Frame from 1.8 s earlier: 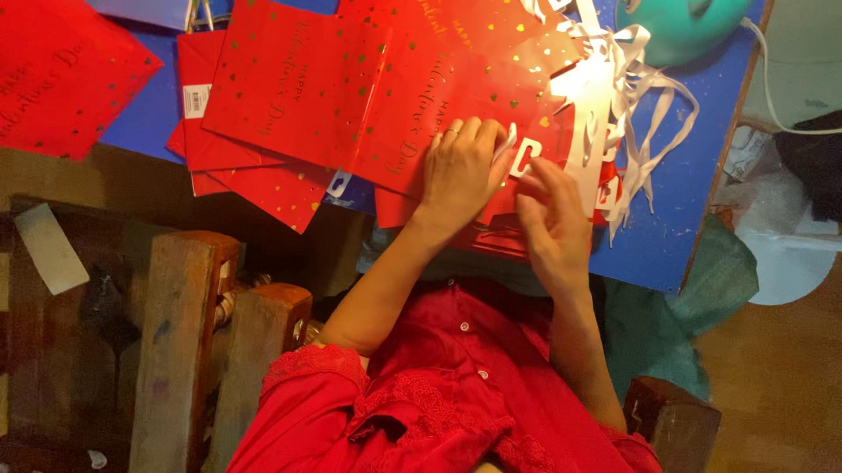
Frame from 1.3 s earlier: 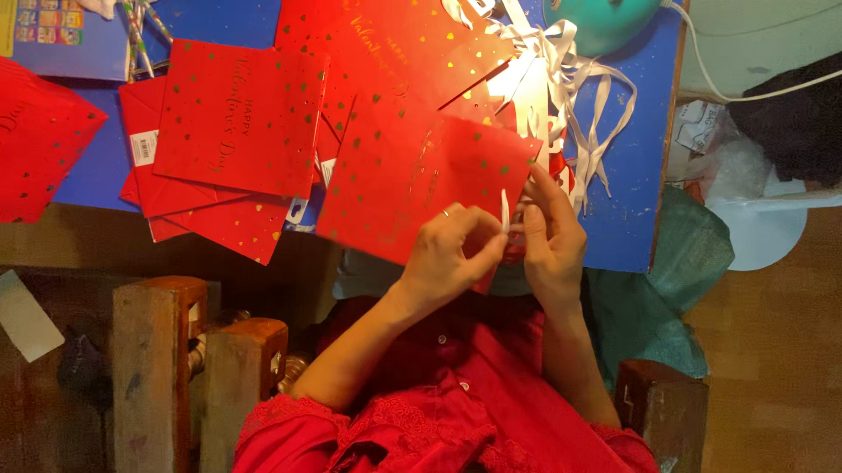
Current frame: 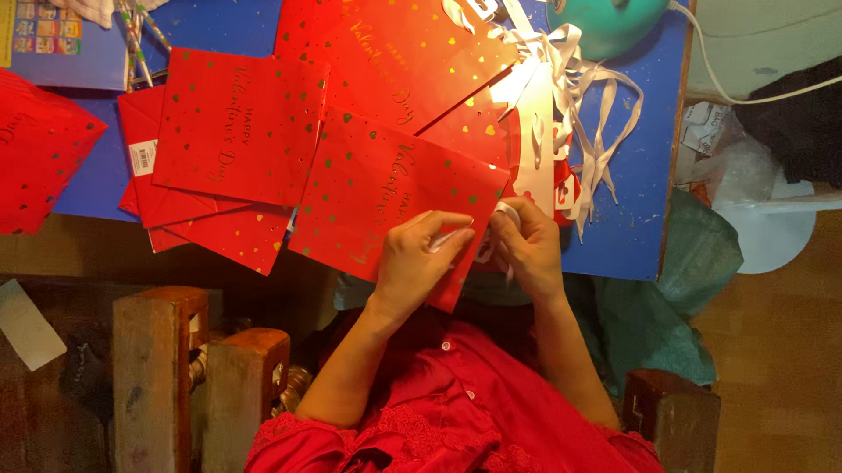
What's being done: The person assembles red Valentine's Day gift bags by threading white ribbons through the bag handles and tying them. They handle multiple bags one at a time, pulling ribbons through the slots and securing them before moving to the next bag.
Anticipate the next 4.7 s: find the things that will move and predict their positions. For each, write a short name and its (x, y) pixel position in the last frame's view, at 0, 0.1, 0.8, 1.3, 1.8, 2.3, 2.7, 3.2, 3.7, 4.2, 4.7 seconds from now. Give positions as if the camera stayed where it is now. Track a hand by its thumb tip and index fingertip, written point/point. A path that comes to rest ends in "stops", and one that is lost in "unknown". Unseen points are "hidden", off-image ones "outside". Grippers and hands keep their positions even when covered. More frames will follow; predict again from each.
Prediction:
white ribbon handle: (447, 239) (443, 249) (457, 238) (451, 233) (446, 222) (446, 226) (463, 213) (436, 183) (437, 198) (444, 192) (432, 199)
left hand: (469, 232)/(463, 217) (460, 224)/(452, 218) (464, 220)/(453, 216) (451, 219)/(443, 215) (460, 221)/(447, 217) (450, 223)/(453, 213) (461, 223)/(455, 214) (458, 226)/(446, 208) (462, 230)/(455, 220) (474, 227)/(468, 220) (462, 225)/(461, 219)
right hand: (498, 215)/(490, 214) (499, 213)/(490, 216) (490, 219)/(486, 207) (487, 221)/(480, 215) (482, 227)/(479, 222) (483, 229)/(478, 224) (484, 231)/(479, 225) (483, 232)/(477, 223) (473, 237)/(471, 221) (485, 232)/(491, 216) (485, 232)/(479, 223)

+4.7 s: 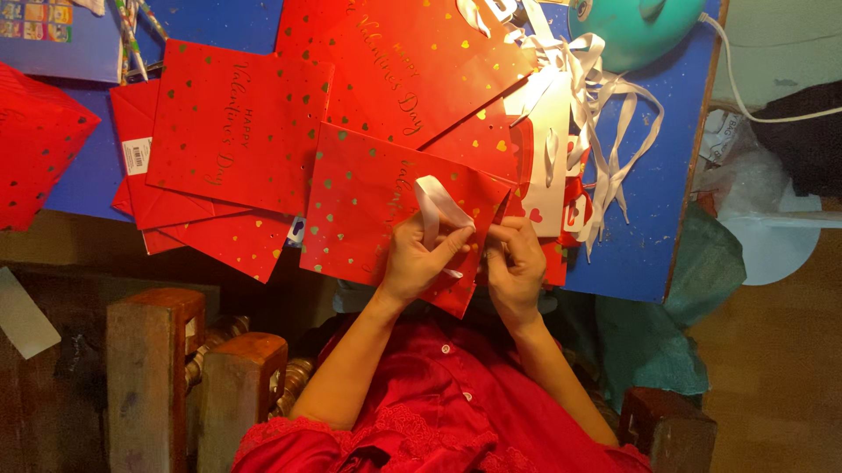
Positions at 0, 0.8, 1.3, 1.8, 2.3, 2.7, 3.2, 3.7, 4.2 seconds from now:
white ribbon handle: (437, 205) (438, 209) (445, 228) (453, 242) (449, 244) (455, 249) (452, 254) (452, 256) (359, 242)
left hand: (466, 232)/(466, 225) (469, 230)/(468, 216) (473, 232)/(472, 211) (471, 231)/(474, 220) (465, 230)/(471, 223) (470, 238)/(474, 224) (471, 240)/(468, 228) (471, 239)/(468, 228) (337, 190)/(300, 162)

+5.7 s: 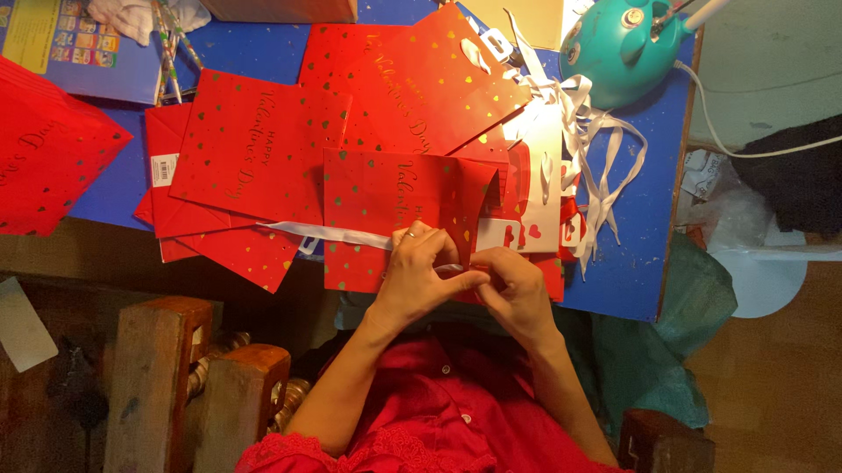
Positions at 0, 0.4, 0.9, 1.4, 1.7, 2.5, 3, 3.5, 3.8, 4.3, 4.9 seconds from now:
white ribbon handle: (362, 238) (381, 255) (474, 260) (507, 254) (488, 287) (514, 267) (516, 268) (494, 280) stops
left hand: (482, 279)/(448, 267) (476, 266)/(457, 266) (471, 264)/(456, 267) (470, 264)/(455, 271) (470, 262)/(455, 267) (469, 258)/(451, 258) (471, 260)/(452, 259) (459, 275)/(458, 265) stops
right hand: (477, 274)/(477, 262) (503, 253)/(503, 244) (498, 254)/(506, 245) (502, 246)/(506, 242) (469, 270)/(475, 254) (494, 254)/(505, 241) (489, 258)/(497, 247) (473, 272)/(476, 262) stops

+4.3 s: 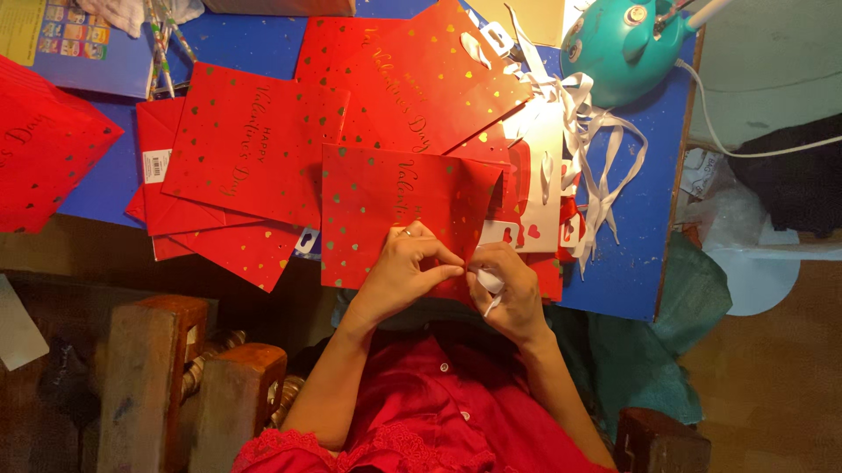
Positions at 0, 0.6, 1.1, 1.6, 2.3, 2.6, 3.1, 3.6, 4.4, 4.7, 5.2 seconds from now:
red Valentine's gift bag with white hang tab: (404, 221) (405, 220) (407, 220) (409, 220) (393, 248) (383, 227) (377, 196) (403, 216) (402, 219) (400, 230) (408, 239)
white ribbon handle: (491, 284) (495, 283) (493, 289) (612, 128) (551, 111) stops
white ribbon handle: hidden hidden hidden hidden hidden hidden hidden (470, 232) (464, 251) (461, 258) (461, 261)
left hand: (458, 271)/(457, 266) (462, 268)/(454, 263) (481, 276)/(453, 266) (465, 262)/(446, 264) (437, 280)/(417, 280) (412, 251)/(389, 256) (431, 387)/(389, 386) (470, 223)/(456, 192) (476, 255)/(462, 247) (465, 242)/(449, 238) (458, 249)/(449, 244)
right hand: (470, 274)/(475, 262) (474, 274)/(476, 260) (483, 282)/(479, 260) (566, 155)/(633, 102) (497, 245)/(467, 224) (487, 251)/(458, 233) (492, 213)/(498, 193) (483, 218)/(486, 220) (479, 238)/(479, 226) (478, 235)/(479, 225) (480, 248)/(489, 233)

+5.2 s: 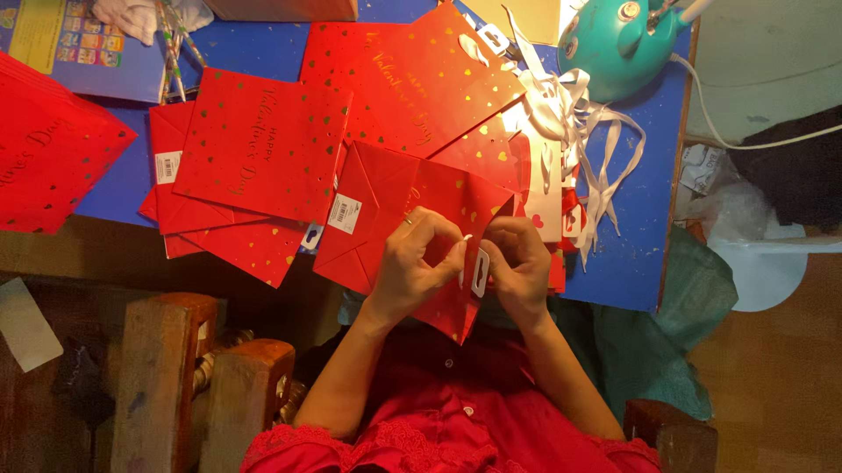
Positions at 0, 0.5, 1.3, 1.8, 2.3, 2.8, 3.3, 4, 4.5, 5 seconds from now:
red Valentine's gift bag with white hang tab: (412, 236) (406, 234) (401, 220) stops
white ribbon handle: (464, 256) (460, 242) (448, 238) (444, 233) (445, 222) (438, 214) (422, 214) stops
left hand: (462, 244)/(452, 239) (457, 238)/(450, 240) (447, 225)/(448, 223) (465, 225)/(457, 220) (466, 223)/(459, 213) (465, 223)/(461, 213) (458, 220)/(450, 203) (466, 223)/(460, 218) stops
right hand: (483, 245)/(491, 230) (495, 231)/(500, 213) (481, 233)/(471, 232) (480, 232)/(473, 230) (481, 231)/(472, 223) (482, 235)/(472, 223) (483, 237)/(473, 226) (484, 234)/(473, 222) (485, 227)/(480, 218) (483, 227)/(483, 220)

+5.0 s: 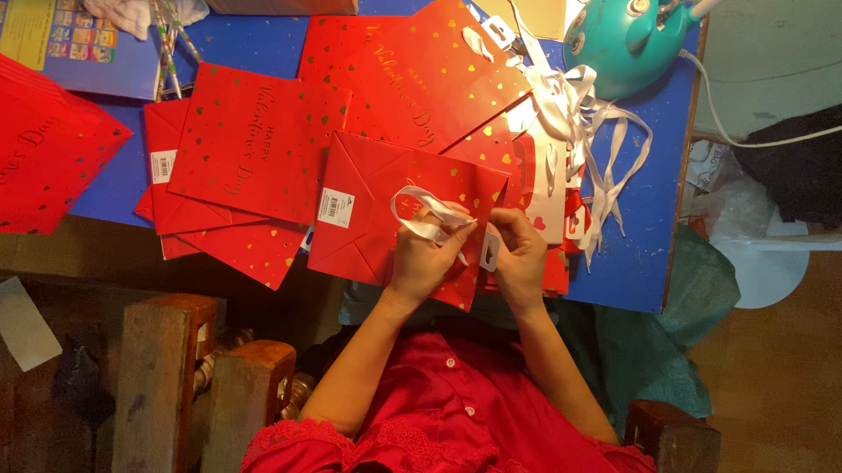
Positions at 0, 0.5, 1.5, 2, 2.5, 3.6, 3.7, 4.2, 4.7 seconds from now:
white ribbon handle: (424, 210) (421, 212) (358, 198) (358, 198) (358, 198) (391, 214) (391, 213) (399, 215) (404, 215)
left hand: (471, 226)/(464, 217) (469, 223)/(466, 214) (477, 257)/(464, 234) (475, 265)/(453, 249) (475, 243)/(459, 237) (471, 241)/(453, 244) stops
right hand: (485, 225)/(485, 218) (481, 228)/(482, 223) (496, 217)/(491, 201) (500, 230)/(492, 209) (501, 249)/(491, 229) (517, 229)/(512, 223) (490, 241)/(489, 227) (498, 236)/(498, 227) (494, 231)/(492, 234)

